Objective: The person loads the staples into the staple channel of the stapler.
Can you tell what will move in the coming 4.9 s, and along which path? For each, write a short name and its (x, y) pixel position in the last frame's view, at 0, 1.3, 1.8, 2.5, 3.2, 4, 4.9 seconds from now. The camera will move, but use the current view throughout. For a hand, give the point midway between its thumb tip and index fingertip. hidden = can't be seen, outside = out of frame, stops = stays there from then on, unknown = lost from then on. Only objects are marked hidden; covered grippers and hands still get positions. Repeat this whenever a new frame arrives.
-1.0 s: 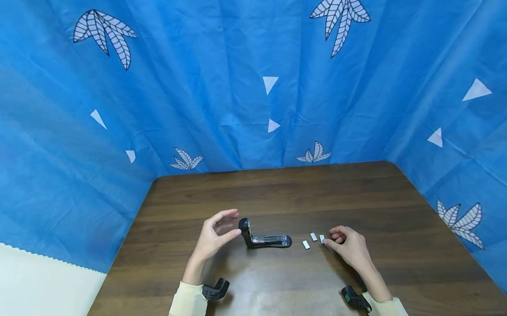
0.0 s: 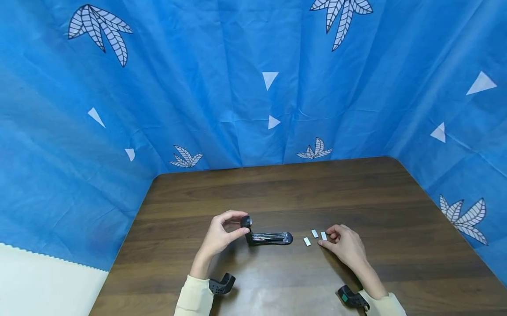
silver staple strip: (323, 235) (324, 232) (322, 230) (296, 224) (265, 236) (263, 235) (260, 236)
right hand: (325, 241) (329, 237) (328, 235) (300, 228) (268, 237) (265, 238) (264, 238)

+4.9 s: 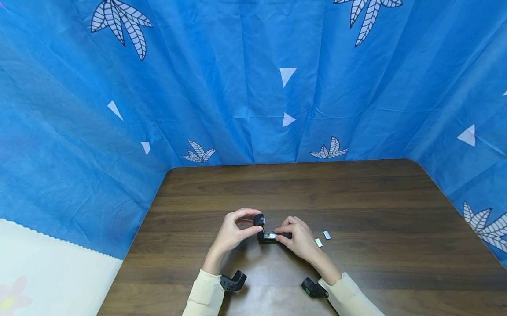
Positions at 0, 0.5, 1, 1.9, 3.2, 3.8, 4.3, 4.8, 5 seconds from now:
silver staple strip: (327, 234) (327, 234) (327, 234) (327, 234) (326, 230) (313, 224) (296, 227) (283, 232) (282, 233)
right hand: (275, 237) (313, 231) (331, 235) (328, 239) (330, 234) (317, 228) (298, 229) (285, 235) (283, 236)

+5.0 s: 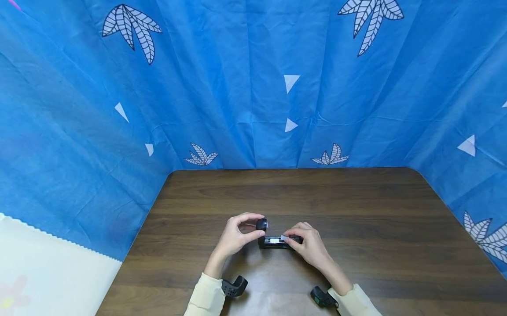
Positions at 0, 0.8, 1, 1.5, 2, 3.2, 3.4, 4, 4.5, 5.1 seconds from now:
silver staple strip: hidden hidden hidden hidden hidden (320, 244) (319, 244) (319, 241) (309, 234) (293, 238)
right hand: (284, 240) (283, 243) (283, 243) (283, 243) (306, 240) (321, 248) (321, 249) (321, 245) (311, 238) (293, 241)

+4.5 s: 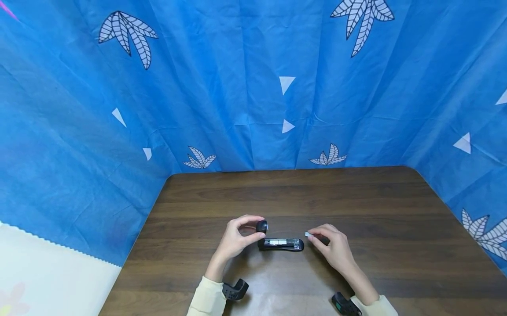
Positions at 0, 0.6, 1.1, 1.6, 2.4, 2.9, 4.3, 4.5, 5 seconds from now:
silver staple strip: (307, 234) (291, 239) (289, 241) (289, 242) (292, 242) (292, 242) (292, 242) (292, 242) hidden
left hand: (264, 230) (264, 229) (264, 229) (264, 229) (264, 229) (265, 229) (286, 232) (290, 234) (297, 239)
right hand: (309, 238) (292, 242) (290, 244) (290, 244) (297, 246) stops

